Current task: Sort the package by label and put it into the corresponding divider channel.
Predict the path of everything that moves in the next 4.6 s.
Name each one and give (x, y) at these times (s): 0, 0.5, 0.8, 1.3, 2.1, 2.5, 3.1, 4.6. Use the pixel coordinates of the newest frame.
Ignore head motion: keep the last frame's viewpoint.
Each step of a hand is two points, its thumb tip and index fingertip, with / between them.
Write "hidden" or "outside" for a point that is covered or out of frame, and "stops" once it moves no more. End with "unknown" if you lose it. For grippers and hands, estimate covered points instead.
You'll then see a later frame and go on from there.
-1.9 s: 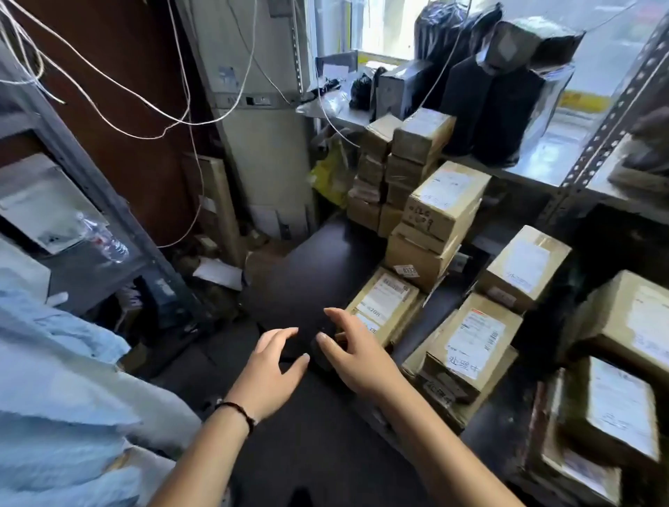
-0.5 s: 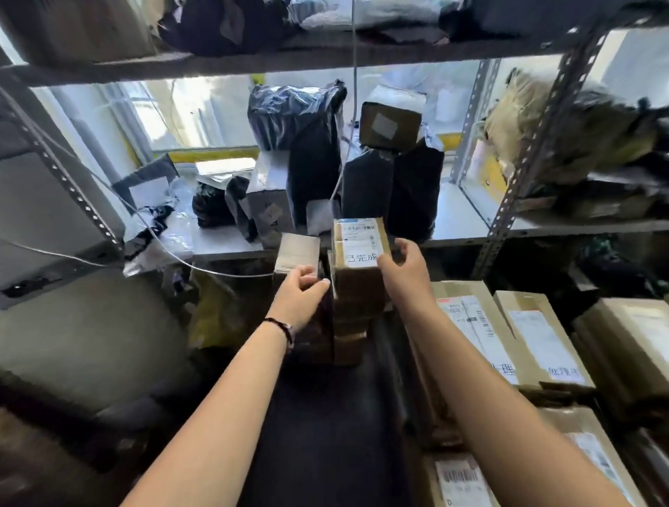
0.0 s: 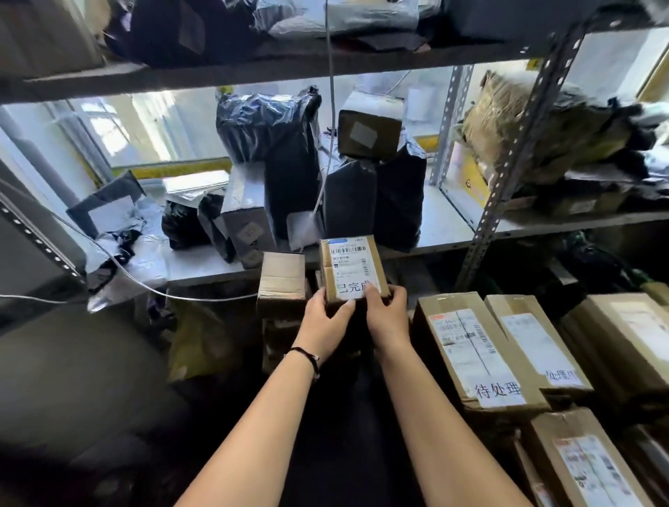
small cardboard box with blue-marked 已完成 label: (353, 270) (372, 312) (474, 424) outside outside outside outside outside
left hand: (350, 303)/(345, 286) (358, 379)/(358, 343) outside/(424, 454) outside outside outside outside outside
right hand: (368, 283)/(378, 286) (399, 340)/(418, 330) outside/(558, 486) outside outside outside outside outside

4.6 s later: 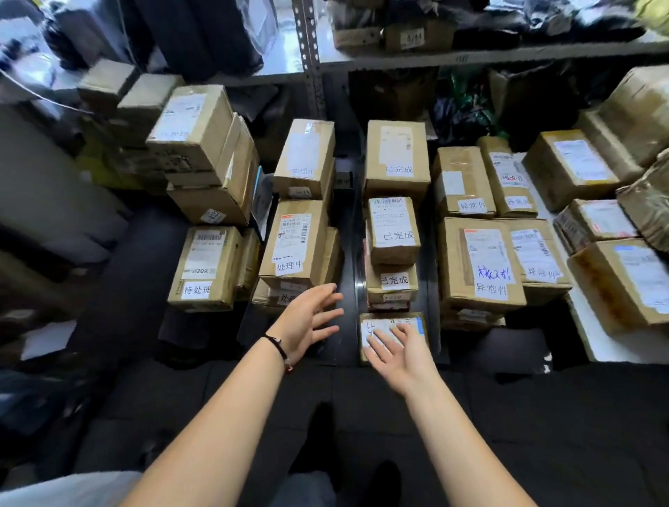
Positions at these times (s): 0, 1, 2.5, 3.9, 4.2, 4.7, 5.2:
taped cardboard box with white 已完成 label: (149, 102) (149, 102) (114, 100) (237, 225) (362, 296) (443, 273) (436, 252)
left hand: (331, 287)/(339, 287) (10, 264)/(45, 251) outside/(7, 157) (141, 224)/(185, 218) (284, 299)/(314, 292) (389, 269)/(405, 259) (396, 240)/(404, 225)
right hand: (393, 324)/(385, 324) (106, 228)/(105, 225) (77, 99)/(114, 111) (153, 264)/(221, 257) (307, 365)/(346, 348) (439, 318)/(450, 311) (457, 254)/(464, 251)

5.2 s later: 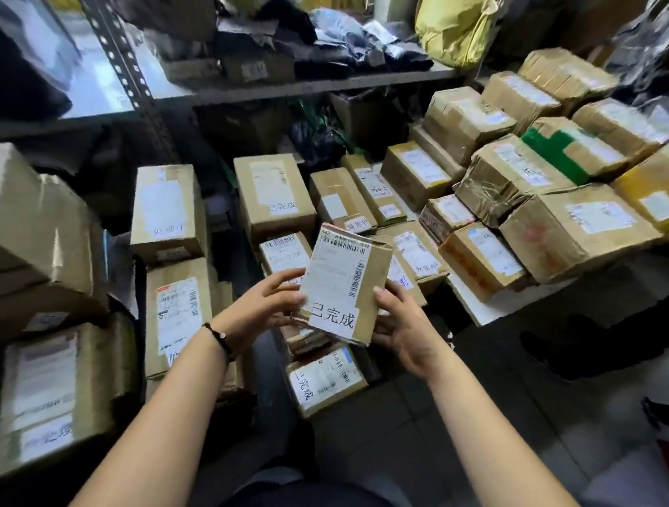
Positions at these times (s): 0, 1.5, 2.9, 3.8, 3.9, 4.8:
taped cardboard box with white 已完成 label: (345, 284) (331, 358) stops
left hand: (311, 299)/(310, 272) (191, 430)/(196, 408) outside outside outside outside
right hand: (371, 290)/(371, 279) (332, 384)/(325, 388) outside outside outside outside

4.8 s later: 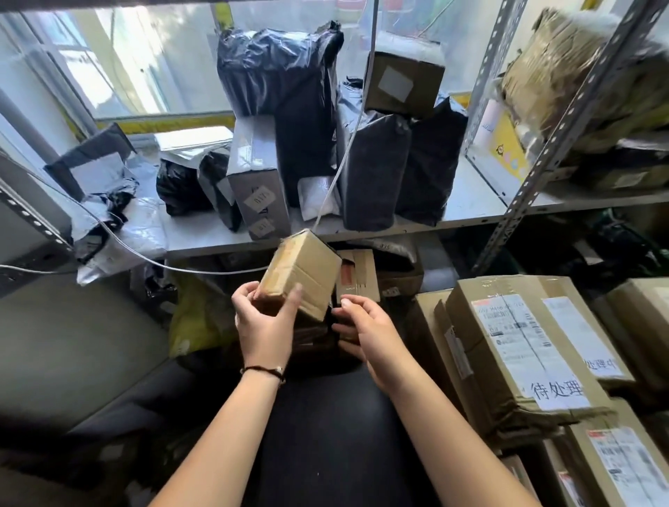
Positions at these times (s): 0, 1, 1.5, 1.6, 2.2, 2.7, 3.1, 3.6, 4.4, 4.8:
small cardboard box with barcode and 待处理 label: (300, 274) (318, 329) (436, 440) (462, 455) outside outside outside outside outside outside
left hand: (299, 288)/(260, 284) (245, 386)/(287, 341) outside/(399, 440) outside/(423, 456) outside outside outside outside outside (324, 502)/(331, 487)
right hand: (343, 300)/(337, 296) (337, 350)/(330, 308) outside/(477, 442) outside/(508, 468) outside outside outside outside outside outside

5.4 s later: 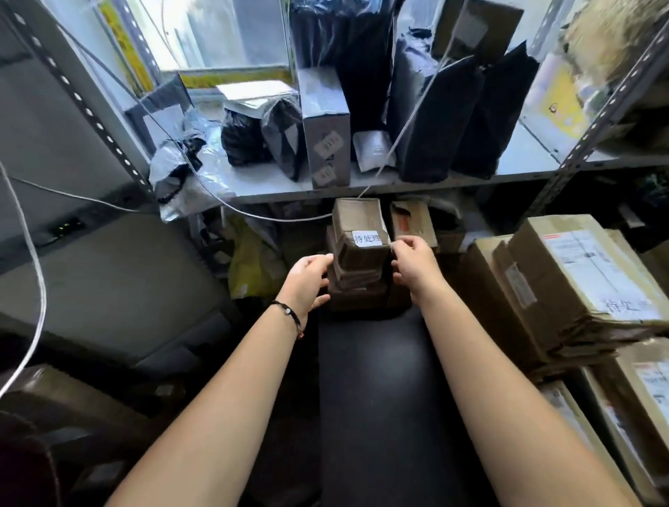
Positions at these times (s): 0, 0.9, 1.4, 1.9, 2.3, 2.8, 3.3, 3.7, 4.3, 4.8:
wrinkled cardboard box with small 待处理 sticker: (361, 233) (363, 237) (382, 257) (452, 284) (560, 341) (668, 463) outside outside (645, 489) (586, 454)
left hand: (328, 257)/(331, 260) (353, 234)/(360, 245) (370, 253)/(367, 255) (433, 311)/(427, 277) (553, 385)/(504, 317) outside/(641, 455) outside/(638, 496) outside outside outside/(557, 490)
right hand: (392, 243)/(390, 241) (375, 240)/(386, 241) (398, 263)/(406, 263) (490, 307)/(491, 298) (654, 372)/(610, 348) outside outside outside outside/(664, 488) (647, 440)/(630, 438)

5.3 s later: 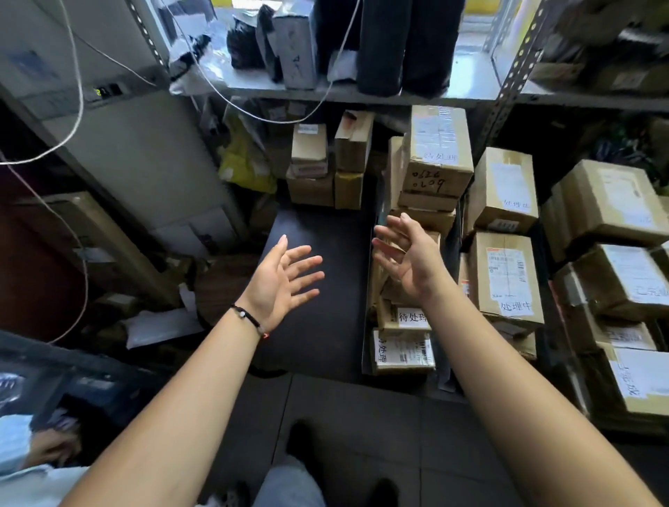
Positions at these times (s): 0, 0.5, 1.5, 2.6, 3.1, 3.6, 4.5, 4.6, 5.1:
cardboard box with red tape and 处理中 label: (353, 139) (353, 139) (357, 135) (326, 138) (333, 182) (398, 225) (570, 331) (569, 329) (574, 332)
left hand: (285, 238)/(311, 248) (262, 157)/(287, 173) (333, 116)/(340, 133) (294, 115)/(316, 134) (286, 155)/(318, 178) (357, 219)/(375, 222) (552, 328)/(554, 311) (560, 319)/(556, 308) (551, 292)/(550, 291)
right hand: (402, 217)/(386, 220) (339, 161)/(329, 163) (360, 123)/(367, 137) (326, 157)/(337, 143) (329, 183)/(318, 189) (393, 244)/(414, 237) (618, 354)/(616, 344) (619, 349)/(614, 337) (624, 352)/(601, 340)

